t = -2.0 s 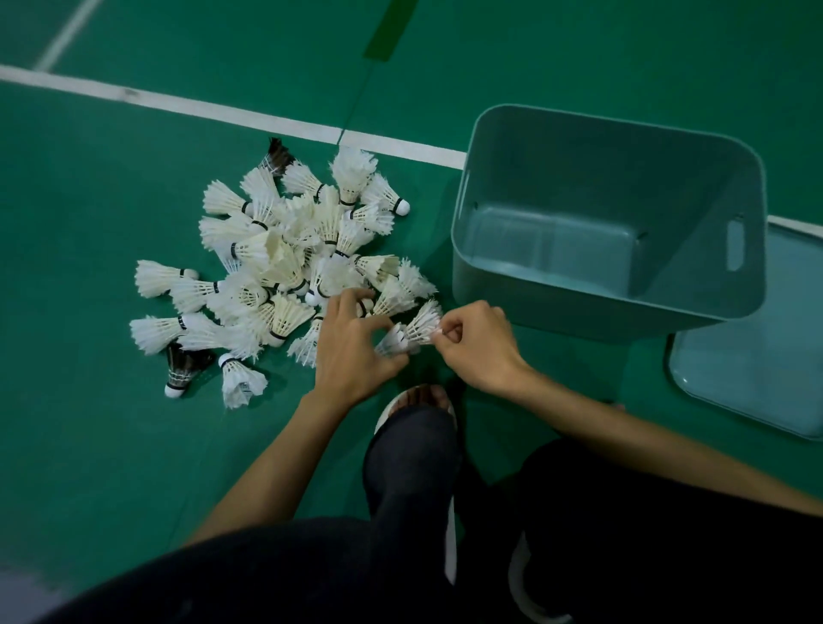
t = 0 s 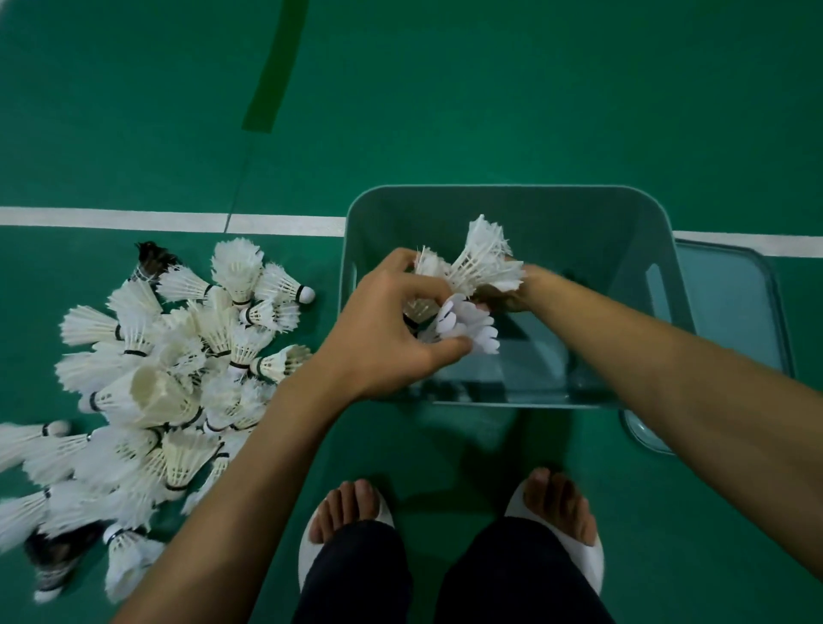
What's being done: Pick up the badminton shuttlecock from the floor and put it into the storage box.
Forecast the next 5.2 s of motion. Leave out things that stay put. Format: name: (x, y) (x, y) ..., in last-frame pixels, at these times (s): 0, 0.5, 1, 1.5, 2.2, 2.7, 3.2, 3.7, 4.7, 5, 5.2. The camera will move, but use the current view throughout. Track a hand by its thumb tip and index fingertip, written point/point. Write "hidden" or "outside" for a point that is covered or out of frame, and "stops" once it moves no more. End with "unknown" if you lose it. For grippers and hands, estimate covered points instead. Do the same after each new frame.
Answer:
white feather shuttlecock: (484, 259) (507, 305) (483, 345) (443, 324) (471, 293) (439, 291) stops
white plastic shuttlecock: (463, 325) (497, 365) (467, 360) (465, 374) (462, 379) (454, 369) (463, 345) (506, 274) hidden hidden hidden
white feather shuttlecock: (426, 283) hidden hidden hidden hidden hidden hidden hidden (467, 297) (487, 295) (497, 295)
left hand: (471, 339)/(463, 315) (502, 381)/(473, 368) (463, 376)/(439, 355) (465, 395)/(438, 372) (458, 392)/(435, 372) (450, 375)/(431, 354) (479, 338)/(448, 347) (419, 345)/(441, 348) (448, 321)/(463, 327) (466, 313)/(483, 318) (463, 306)/(466, 291)
right hand: (475, 288)/(469, 285) (532, 278)/(532, 278) (496, 326)/(541, 326) (465, 340)/(475, 345) (494, 290)/(496, 277) (450, 274)/(455, 269) (494, 333)/(483, 332) (514, 290)/(519, 290) (489, 269)/(495, 271) (477, 295)/(481, 293) (509, 280)/(515, 280)

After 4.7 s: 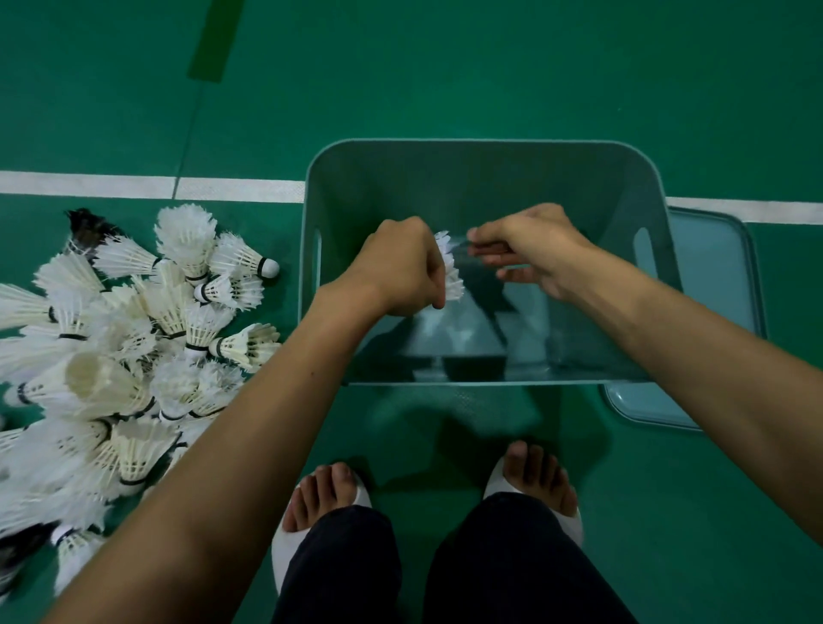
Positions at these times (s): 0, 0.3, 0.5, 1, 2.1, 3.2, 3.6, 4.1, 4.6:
white feather shuttlecock: (445, 268) (466, 263) (478, 264) (447, 252) (422, 281) stops
cream feather shuttlecock: (247, 347) (247, 347) (247, 347) (247, 347) (247, 347) (247, 347) (256, 314) (157, 218) (538, 220)
white feather shuttlecock: hidden hidden hidden hidden hidden hidden hidden (228, 371) (409, 299)
white feather shuttlecock: hidden hidden hidden hidden hidden hidden hidden (141, 279) (414, 173)
left hand: (425, 295)/(442, 301) (444, 285)/(463, 291) (442, 278)/(444, 261) (389, 280)/(395, 264) (323, 260)/(328, 230) (232, 406)/(148, 327) (276, 420)/(248, 365) (213, 332)/(179, 281) (427, 245)/(418, 176)
right hand: (469, 237)/(475, 239) (456, 266)/(461, 263) (491, 249)/(497, 249) (452, 241)/(465, 238) (391, 206)/(406, 238) (211, 374)/(223, 405) (216, 374)/(234, 353) (151, 236)/(144, 226) (573, 218)/(569, 204)

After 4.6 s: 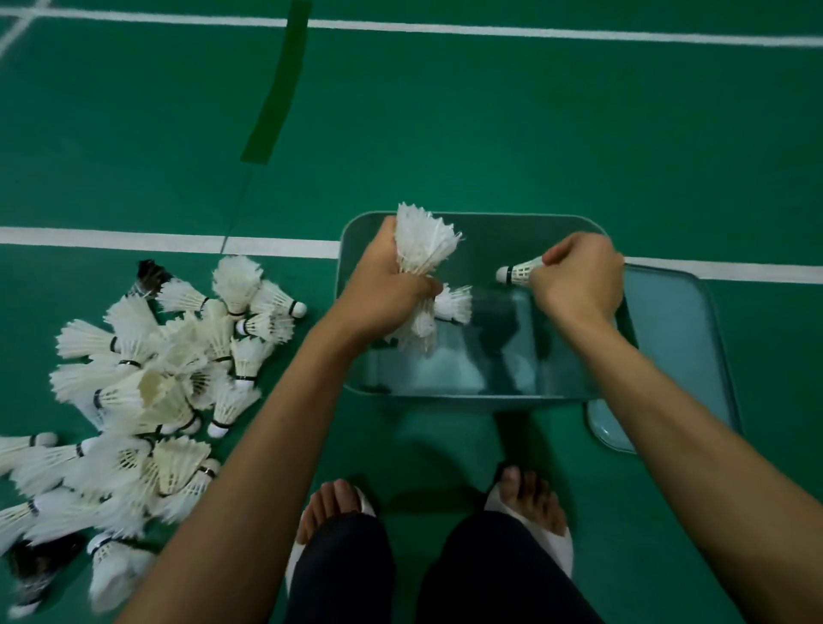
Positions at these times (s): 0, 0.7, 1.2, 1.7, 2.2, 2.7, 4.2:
cream feather shuttlecock: (521, 273) (467, 303) (469, 302) stops
white feather shuttlecock: (418, 329) (418, 345) (460, 313) (450, 303) (511, 297) (492, 298) hidden
white feather shuttlecock: (423, 237) (426, 269) (422, 249) (393, 253) (408, 266) (419, 282) (515, 291)
white feather shuttlecock: hidden hidden hidden hidden hidden (423, 327) (449, 313)
left hand: (432, 288)/(426, 239) (433, 311)/(424, 284) (458, 282)/(434, 270) (427, 279)/(397, 261) (437, 297)/(432, 295) (437, 321)/(434, 318) (414, 341)/(423, 337)
right hand: (545, 271)/(542, 260) (481, 291)/(485, 282) (471, 314)/(462, 307) (465, 292)/(467, 309) (527, 290)/(539, 283) (507, 301)/(501, 302) (536, 281)/(541, 281)

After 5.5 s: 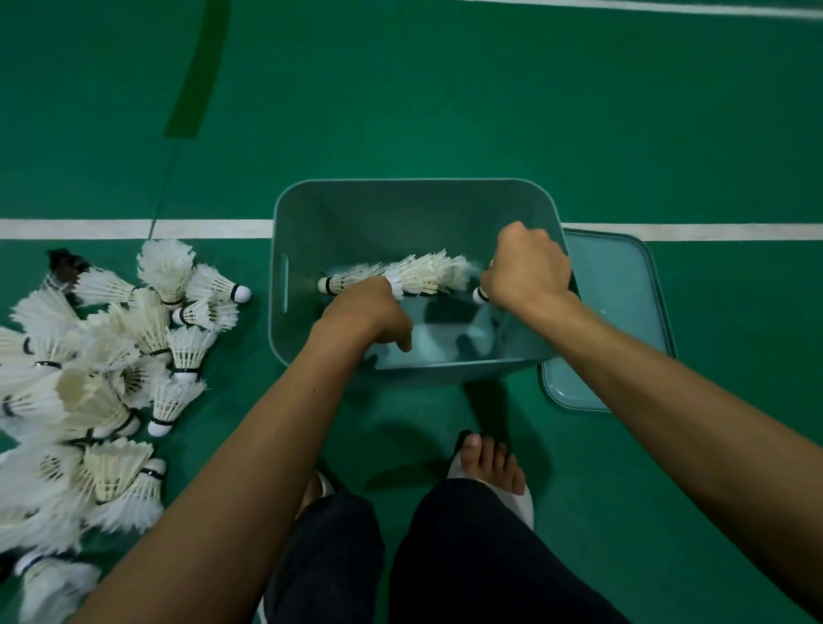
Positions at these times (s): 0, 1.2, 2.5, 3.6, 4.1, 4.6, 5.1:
white feather shuttlecock: (485, 293) hidden (455, 266) (455, 278) stops
white feather shuttlecock: hidden hidden (357, 358) (358, 338) (350, 326) stops
left hand: (412, 344)/(392, 312) (364, 327)/(361, 326) (363, 306)/(360, 250) (362, 325)/(369, 315) (335, 267)/(360, 261) (132, 393)/(113, 392) (194, 418)/(156, 381)
right hand: (504, 274)/(509, 258) (379, 297)/(373, 300) (448, 260)/(461, 254) (464, 221)/(451, 234) (411, 244)/(410, 268) (141, 373)/(148, 377) (193, 385)/(180, 381)

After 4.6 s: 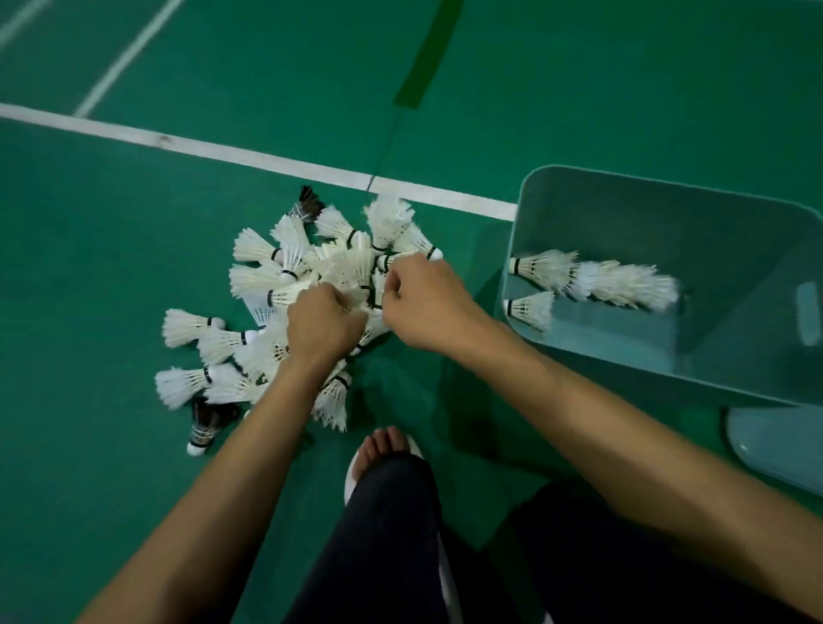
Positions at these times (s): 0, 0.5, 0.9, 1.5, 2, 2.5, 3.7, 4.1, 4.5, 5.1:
white feather shuttlecock: (401, 269) (401, 269) (401, 269) (453, 233) (517, 188) (599, 306) (591, 317) stops
white feather shuttlecock: hidden hidden (362, 320) (403, 263) (452, 196) (613, 239) (644, 290) (640, 311) (647, 316) (586, 313)
white feather shuttlecock: hidden hidden hidden hidden (456, 250) hidden (609, 295) (599, 295) (526, 328) (521, 333)
left hand: (361, 314)/(345, 309) (380, 350)/(359, 310) (374, 335)/(357, 304) (416, 299)/(412, 286) (466, 211)/(445, 195) (599, 256)/(582, 251) (639, 293)/(625, 292) (617, 292)/(606, 286) (550, 313)/(548, 308) (543, 311)/(544, 309)
right hand: (398, 300)/(398, 305) (394, 322)/(384, 316) (410, 311)/(413, 274) (427, 268)/(417, 263) (553, 198)/(555, 159) (637, 291)/(657, 286) (623, 308)/(625, 264) (623, 322)/(642, 309) (655, 313)/(661, 316) (601, 314)/(591, 311)

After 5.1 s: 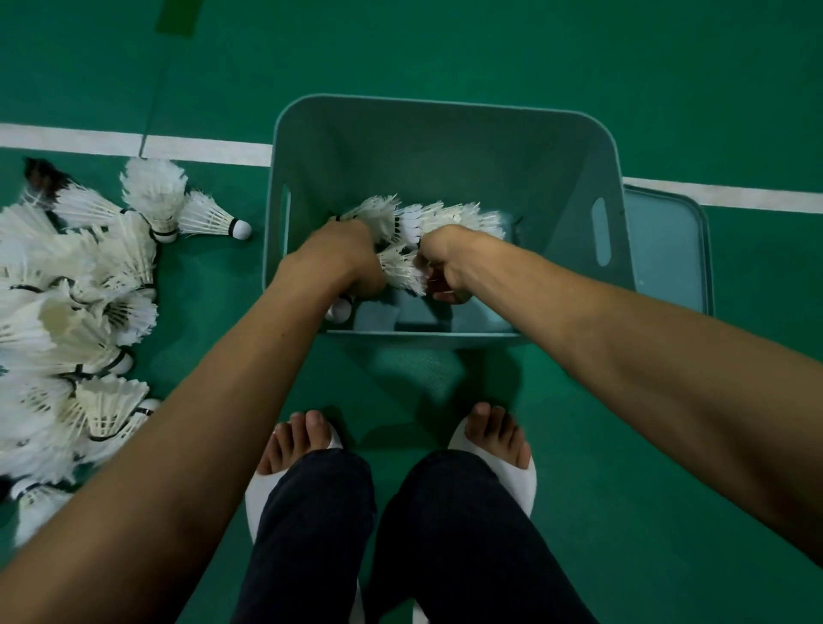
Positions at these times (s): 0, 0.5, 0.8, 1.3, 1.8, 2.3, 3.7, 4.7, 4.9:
white feather shuttlecock: (338, 308) (406, 257) (414, 249) (465, 273) (428, 267) stops
nested cream shuttlecocks: (84, 338) (84, 338) (84, 338) (84, 338) (84, 338) (84, 338) (116, 331) (49, 305) (82, 269)
white feather shuttlecock: hidden hidden hidden hidden hidden hidden hidden (108, 275) (60, 194)
left hand: (358, 277)/(362, 274) (424, 234)/(407, 230) (463, 222)/(464, 219) (370, 252)/(371, 249) (365, 262)/(378, 256) (312, 218)/(360, 198) (105, 352)/(27, 337) (64, 320)/(9, 315) (109, 284)/(57, 269)
right hand: (429, 266)/(417, 265) (436, 221)/(429, 224) (438, 248)/(429, 239) (493, 259)/(493, 259) (435, 266)/(447, 264) (422, 194)/(421, 199) (119, 367)/(73, 312) (118, 262)/(101, 255) (99, 168)/(63, 164)

